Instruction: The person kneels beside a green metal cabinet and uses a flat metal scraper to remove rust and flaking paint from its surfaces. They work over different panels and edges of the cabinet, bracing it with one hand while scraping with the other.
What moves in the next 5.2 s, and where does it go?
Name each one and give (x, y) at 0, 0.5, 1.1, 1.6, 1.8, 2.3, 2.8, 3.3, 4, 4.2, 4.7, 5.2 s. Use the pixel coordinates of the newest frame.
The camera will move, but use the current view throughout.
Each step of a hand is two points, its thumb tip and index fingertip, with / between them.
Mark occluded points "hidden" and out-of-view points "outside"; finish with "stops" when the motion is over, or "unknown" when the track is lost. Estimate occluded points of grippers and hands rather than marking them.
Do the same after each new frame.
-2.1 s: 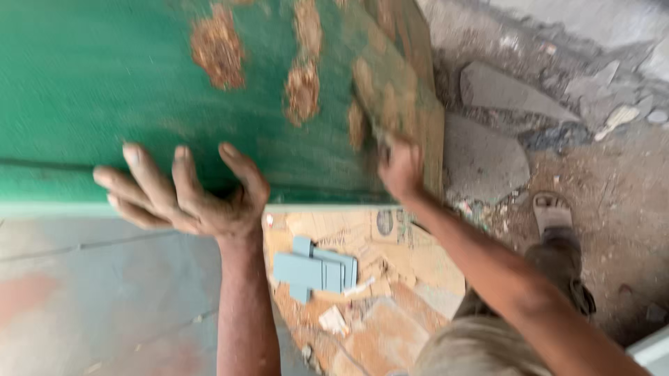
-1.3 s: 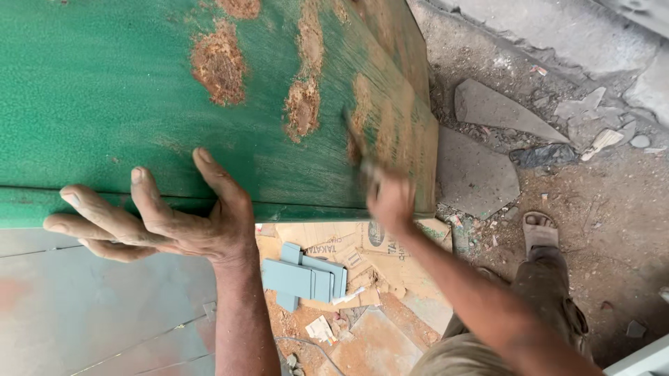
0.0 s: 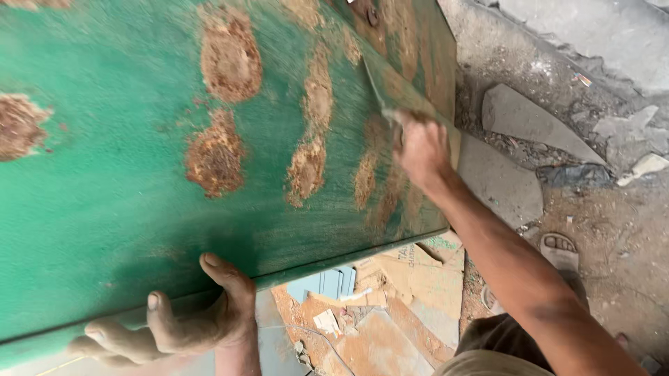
T-shaped metal scraper: (386, 109) (378, 129) (372, 176) (369, 250) (375, 245) (385, 242) (412, 165) (447, 261) (465, 174) (464, 159) (422, 149) (374, 167)
left hand: (202, 257)/(161, 294) (204, 268)/(163, 302) (191, 272)/(142, 286) (188, 261)/(138, 279) (185, 256)/(133, 284) (207, 253)/(172, 270) (295, 282)/(252, 314) (439, 267)/(443, 258) (476, 180)/(499, 160) (478, 164)/(497, 151) (423, 143)/(429, 137) (368, 170)/(377, 153)
right hand: (407, 141)/(389, 120) (397, 134)/(398, 123) (382, 172)/(376, 158) (366, 283)/(360, 264) (379, 282)/(378, 259) (395, 248)/(393, 233) (414, 196)/(420, 169) (450, 274)/(440, 259) (497, 182)/(487, 171) (481, 151)/(483, 141) (458, 141)/(438, 138) (386, 151)/(378, 159)

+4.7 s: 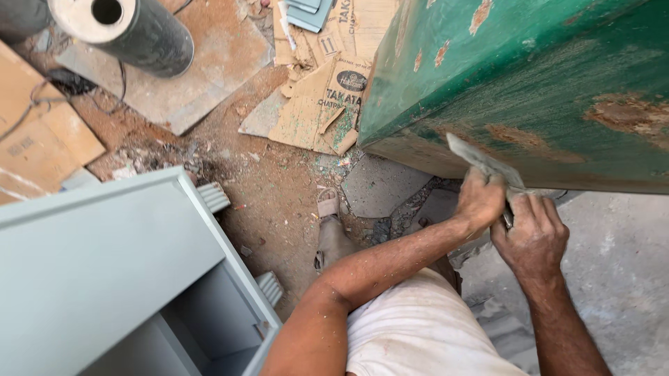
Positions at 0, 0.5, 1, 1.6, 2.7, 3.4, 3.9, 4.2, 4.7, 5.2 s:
T-shaped metal scraper: (497, 175) (502, 126) (453, 130) (449, 132) (460, 137) (478, 140) (483, 143) (496, 145) (475, 138) (497, 145)
left hand: (498, 175)/(495, 176) (498, 116)/(505, 126) (461, 119)/(473, 124) (438, 120)/(446, 119) (469, 127)/(472, 135) (471, 128)/(474, 137) (480, 128)/(486, 142) (492, 129)/(496, 146) (479, 123)/(482, 135) (493, 130)/(492, 144)
right hand: (503, 214)/(515, 200) (525, 150)/(520, 140) (476, 149)/(468, 142) (450, 160)/(451, 150) (487, 171)/(476, 147) (485, 172)/(477, 147) (497, 171)/(487, 149) (506, 176)/(496, 153) (497, 166)/(487, 148) (512, 175)/(503, 158)

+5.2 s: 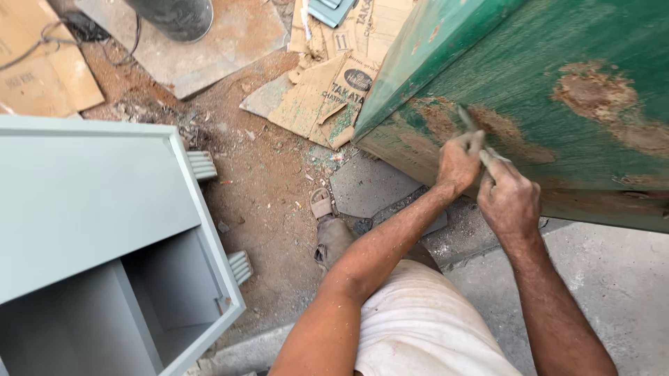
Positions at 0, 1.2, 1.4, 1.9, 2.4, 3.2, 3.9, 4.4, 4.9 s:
T-shaped metal scraper: (480, 145) (462, 144) (431, 136) (476, 157) (516, 159) (475, 138) (477, 135) (476, 145) (460, 122)
left hand: (479, 133)/(477, 148) (451, 129)/(449, 136) (434, 124)/(434, 135) (474, 173)/(474, 145) (515, 183)/(520, 159) (441, 110)/(450, 118) (441, 113)/(444, 114) (442, 115)/(448, 117) (431, 104)/(442, 111)
right hand: (488, 172)/(482, 154) (461, 160)/(457, 141) (445, 151)/(441, 137) (466, 215)/(452, 168) (525, 181)/(486, 160) (456, 133)/(456, 126) (456, 136)/(459, 122) (457, 136)/(459, 129) (447, 127)/(447, 125)

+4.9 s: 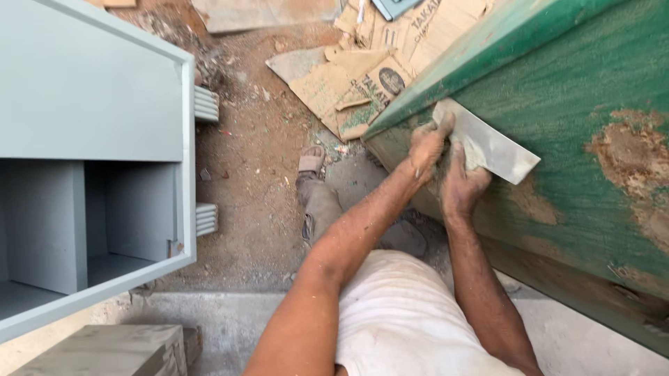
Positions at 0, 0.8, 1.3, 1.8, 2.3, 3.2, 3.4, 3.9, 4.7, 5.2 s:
T-shaped metal scraper: (476, 154) (486, 177) (476, 179) (472, 173) (461, 170) (465, 167) (477, 199) (467, 209) (502, 272) (571, 274)
left hand: (454, 125)/(462, 137) (456, 136)/(456, 148) (458, 144)/(457, 161) (449, 139)/(449, 155) (447, 138)/(448, 156) (450, 135)/(451, 150) (461, 149)/(461, 156) (452, 170)/(458, 172) (499, 243)/(489, 246) (588, 250)/(574, 236)
right hand: (461, 152)/(462, 150) (462, 157)/(470, 148) (461, 163)/(463, 162) (451, 156)/(456, 154) (450, 161)/(453, 161) (455, 160)/(458, 161) (463, 173)/(471, 167) (455, 214)/(468, 200) (485, 267)/(483, 251) (564, 271)/(561, 244)

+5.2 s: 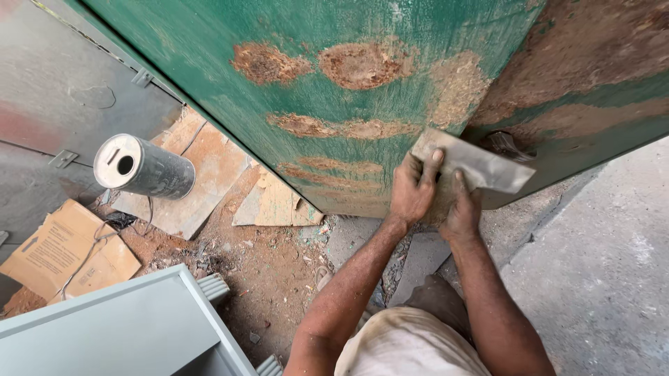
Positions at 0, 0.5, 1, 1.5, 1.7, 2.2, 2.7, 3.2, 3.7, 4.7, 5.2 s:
T-shaped metal scraper: (465, 175) (472, 170) (504, 153) (492, 105) (537, 115) (512, 122) (509, 131) (500, 128) (428, 133) (446, 122) (381, 124)
left hand: (439, 156)/(437, 154) (445, 141)/(440, 141) (449, 141)/(459, 155) (459, 129)/(508, 131) (570, 179)/(533, 199) (554, 122)/(527, 103) (545, 139)/(522, 124) (527, 138)/(508, 122) (470, 132)/(449, 116) (480, 128)/(456, 104) (435, 130)/(419, 117)
right hand: (457, 178)/(449, 162) (469, 160)/(458, 147) (485, 173)/(485, 162) (549, 128)/(553, 111) (612, 105)/(628, 102) (542, 133)/(562, 125) (532, 143)/(549, 142) (512, 140)/(527, 135) (456, 141)/(463, 136) (467, 138)/(470, 120) (408, 143)/(413, 136)

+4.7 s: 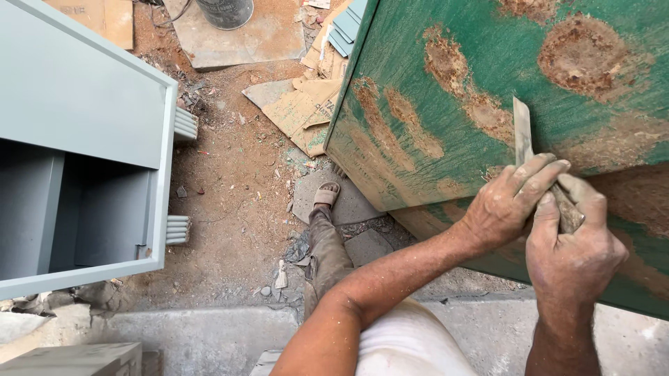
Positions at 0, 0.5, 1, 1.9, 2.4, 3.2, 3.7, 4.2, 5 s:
T-shaped metal scraper: (533, 167) (479, 124) (481, 113) (470, 83) (428, 97) (516, 163) (646, 137) outside outside
left hand: (542, 195)/(553, 162) (504, 167)/(506, 146) (501, 153)/(503, 126) (475, 108)/(477, 89) (445, 126)/(449, 101) (500, 181)/(553, 181) (616, 157)/outside outside outside
right hand: (541, 191)/(560, 181) (490, 156)/(500, 154) (487, 147)/(495, 145) (468, 105)/(479, 99) (440, 120)/(455, 114) (494, 203)/(509, 185) (623, 202)/outside outside outside

